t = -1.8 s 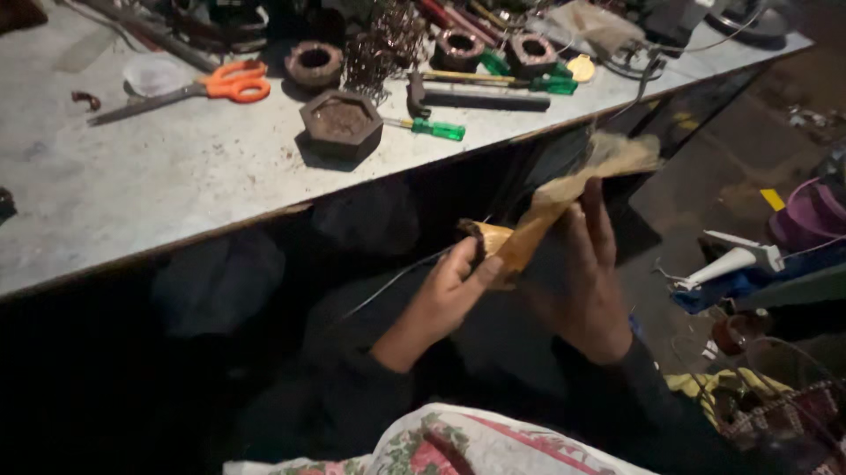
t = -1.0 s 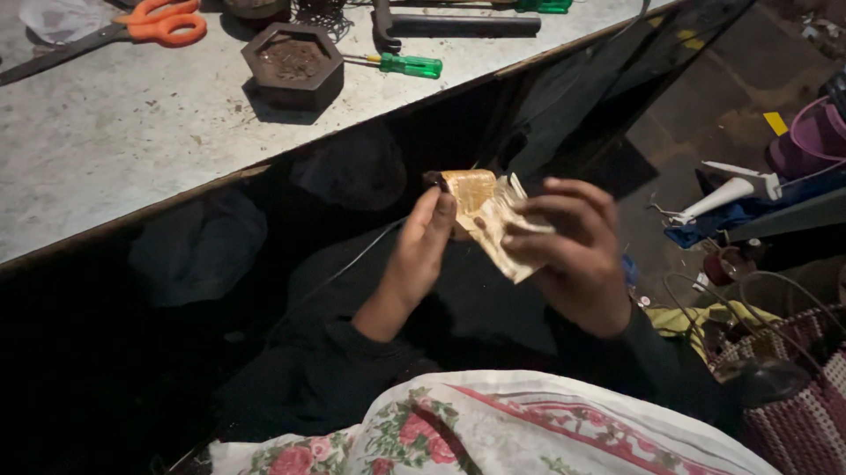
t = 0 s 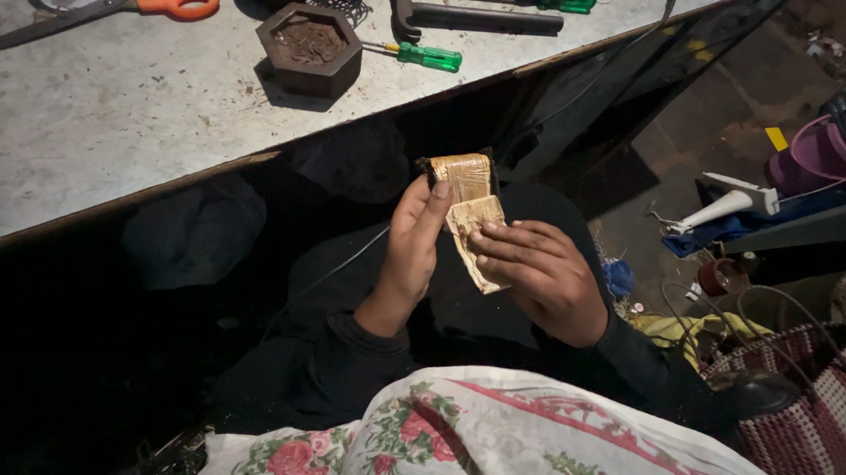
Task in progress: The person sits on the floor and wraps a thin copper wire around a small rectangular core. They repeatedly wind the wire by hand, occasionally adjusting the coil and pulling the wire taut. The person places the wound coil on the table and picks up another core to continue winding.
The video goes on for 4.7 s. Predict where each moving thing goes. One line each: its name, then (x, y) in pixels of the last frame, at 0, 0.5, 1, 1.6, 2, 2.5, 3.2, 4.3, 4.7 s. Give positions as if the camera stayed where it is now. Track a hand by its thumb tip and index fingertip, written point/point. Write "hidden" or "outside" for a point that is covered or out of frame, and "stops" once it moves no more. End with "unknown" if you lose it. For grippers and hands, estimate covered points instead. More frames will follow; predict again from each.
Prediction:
rectangular bobbin wound with copper: (459, 182) (428, 170) (380, 156) (443, 284) (435, 284) (437, 276) (445, 270) (467, 269) (511, 231)
strip of yellowish-brown tape: (478, 237) (454, 238) (466, 234) (562, 239) (544, 199) (548, 190) (516, 212) (518, 224) (546, 216)
left hand: (440, 187)/(471, 179) (399, 177)/(433, 161) (314, 152)/(342, 142) (428, 252)/(445, 265) (441, 255)/(434, 268) (443, 245)/(433, 263) (445, 237)/(440, 262) (475, 251)/(469, 248) (502, 248)/(502, 244)
right hand: (496, 280)/(482, 262) (483, 291)/(469, 275) (524, 286)/(501, 262) (618, 235)/(607, 214) (594, 185)/(595, 152) (597, 181)/(605, 145) (544, 201)/(546, 182) (522, 228)/(518, 210) (541, 220)/(546, 200)

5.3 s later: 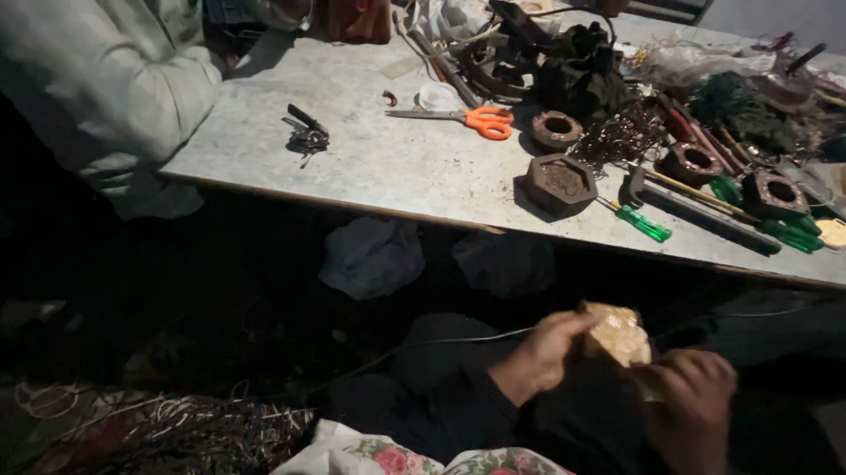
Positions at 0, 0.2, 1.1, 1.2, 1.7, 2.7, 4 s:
rectangular bobbin wound with copper: (608, 330) (578, 295) (578, 359) (576, 366) (631, 347) (527, 295) (521, 312)
strip of yellowish-brown tape: (631, 352) (600, 335) (728, 376) (749, 374) (804, 370) (633, 349) (779, 360)
left hand: (594, 314)/(606, 320) (559, 284)/(576, 287) (583, 308)/(587, 358) (601, 321)/(578, 362) (622, 309)/(640, 342) (508, 271)/(526, 272) (501, 307)/(505, 301)
right hand: (628, 378)/(642, 366) (607, 378)/(610, 365) outside outside outside (715, 408)/(733, 407) (803, 402)/(826, 421)

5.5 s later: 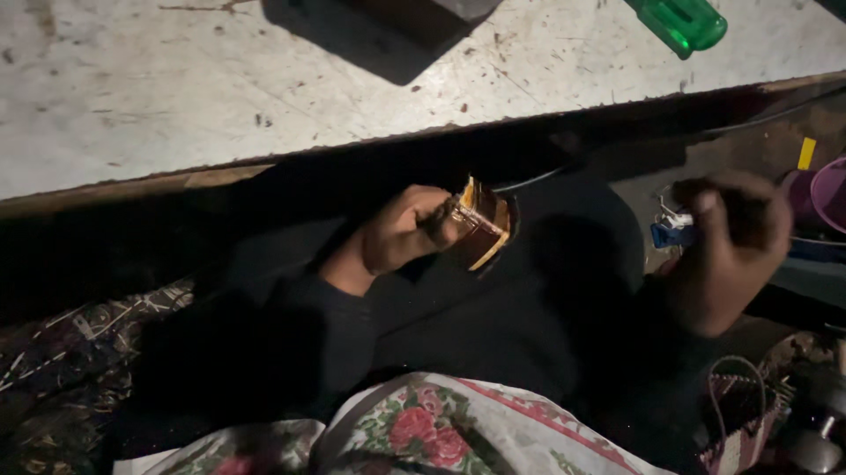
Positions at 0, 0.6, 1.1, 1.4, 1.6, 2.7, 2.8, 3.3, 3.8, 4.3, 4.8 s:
rectangular bobbin wound with copper: (481, 227) (477, 231) (469, 224) (464, 220) (462, 222) (436, 242) (437, 244) (441, 243) (483, 288) (550, 299) (561, 280)
left hand: (451, 238)/(441, 239) (477, 271)/(476, 247) (466, 255)/(466, 239) (464, 248)/(463, 241) (464, 248)/(463, 243) (423, 211)/(435, 232) (422, 211)/(433, 234) (400, 214)/(423, 212) (442, 290)/(436, 275) (557, 379)/(559, 311) (572, 352)/(527, 309)
right hand: (702, 203)/(717, 194) (511, 249)/(506, 210) (492, 236)/(500, 209) (489, 223)/(505, 204) (490, 217)/(506, 207) (482, 242)/(470, 224) (483, 246)/(477, 236) (546, 214)/(536, 212) (745, 204)/(760, 168) (588, 332)/(606, 297) (616, 277)/(635, 276)

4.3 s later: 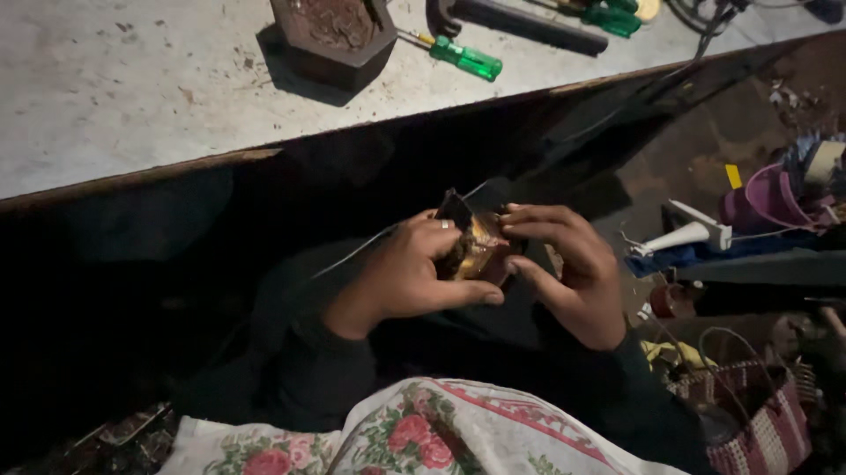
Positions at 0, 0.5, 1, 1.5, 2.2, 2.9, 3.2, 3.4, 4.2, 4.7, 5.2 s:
rectangular bobbin wound with copper: (473, 244) (476, 226) (453, 221) (470, 230) (459, 252) (340, 166) (348, 162) (331, 158) (268, 150) (256, 156) (321, 168)
thin copper wire strand: hidden hidden hidden hidden (521, 192) (446, 203) (435, 205) (428, 205) (429, 183) (445, 162) (451, 169)
left hand: (493, 304)/(485, 255) (501, 283)/(462, 261) (474, 278)/(454, 250) (472, 295)/(463, 264) (451, 312)/(453, 273) (325, 184)/(335, 143) (345, 189)/(342, 150) (329, 180)/(322, 144) (272, 175)/(256, 140) (273, 188)/(251, 157) (353, 195)/(337, 156)
right hand: (508, 264)/(511, 230) (513, 213)/(523, 207) (488, 243)/(497, 202) (533, 219)/(536, 227) (563, 161)/(557, 158) (521, 185)/(501, 164) (492, 201)/(469, 179) (490, 214)/(462, 180) (533, 195)/(538, 186) (575, 174)/(583, 168) (510, 212)/(500, 174)

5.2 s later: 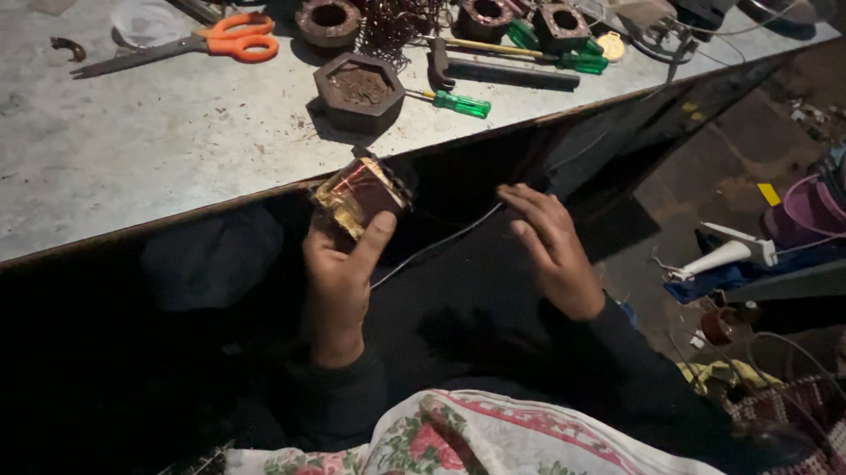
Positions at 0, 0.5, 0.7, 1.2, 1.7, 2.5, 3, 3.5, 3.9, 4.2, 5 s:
rectangular bobbin wound with copper: (361, 199) (412, 224) (407, 240) (326, 142) (418, 280) (300, 205) (363, 245) (423, 224) (372, 216) (224, 155) (199, 103)
thin copper wire strand: (463, 198) (499, 168) (510, 159) (530, 143) (586, 242) (486, 180) (478, 230) (492, 277) (509, 194) (480, 207) (437, 155)
left hand: (387, 218)/(373, 190) (419, 242)/(426, 219) (373, 241)/(405, 205) (342, 159)/(342, 129) (400, 257)/(424, 262) (313, 223)/(303, 197) (312, 254)/(328, 216) (439, 235)/(433, 218) (337, 237)/(352, 204) (231, 162)/(208, 137) (243, 137)/(174, 93)
right hand: (516, 229)/(504, 199) (634, 232)/(614, 181) (649, 201)/(637, 171) (687, 277)/(683, 256) (616, 314)/(618, 301) (588, 222)/(595, 216) (549, 233)/(552, 199) (522, 327)/(505, 307) (640, 189)/(627, 184) (569, 266)/(548, 238) (560, 196)/(537, 159)

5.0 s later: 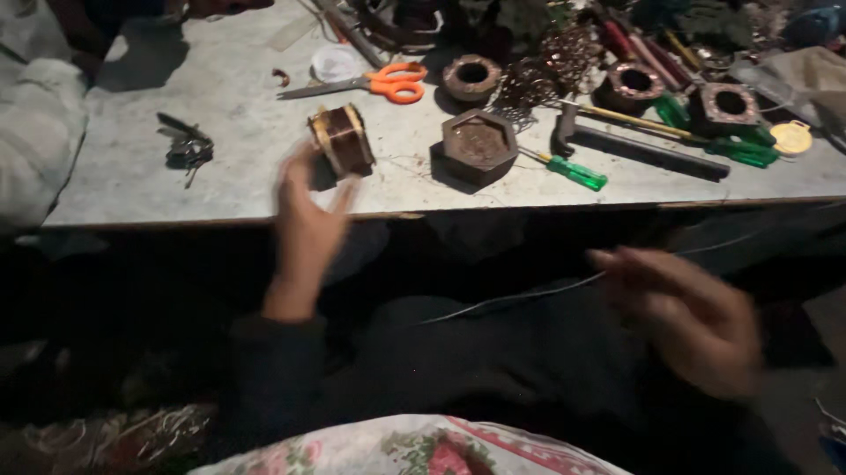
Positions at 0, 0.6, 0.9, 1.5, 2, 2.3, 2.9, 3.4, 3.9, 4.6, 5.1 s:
thin copper wire strand: (522, 224) (515, 259) (422, 301) (441, 284) (366, 301) (402, 305) (412, 292) (461, 280) (480, 268) (480, 264) (477, 273)
left hand: (358, 175)/(315, 136) (447, 343)/(476, 336) (390, 262)/(403, 213) (408, 314)/(464, 312) (344, 255)/(321, 209) (385, 308)/(416, 323) (389, 280)/(416, 280) (440, 317)/(456, 348) (466, 325)/(453, 314) (444, 317)/(442, 296) (430, 333)/(441, 334)
right hand: (651, 302)/(634, 254) (584, 219)/(597, 207) (456, 360)/(428, 325) (495, 265)/(487, 254) (404, 339)/(387, 319) (423, 301)/(399, 286) (417, 342)/(418, 286) (474, 363)/(440, 315) (460, 318)/(453, 298) (453, 314)/(452, 284) (445, 359)/(447, 339)

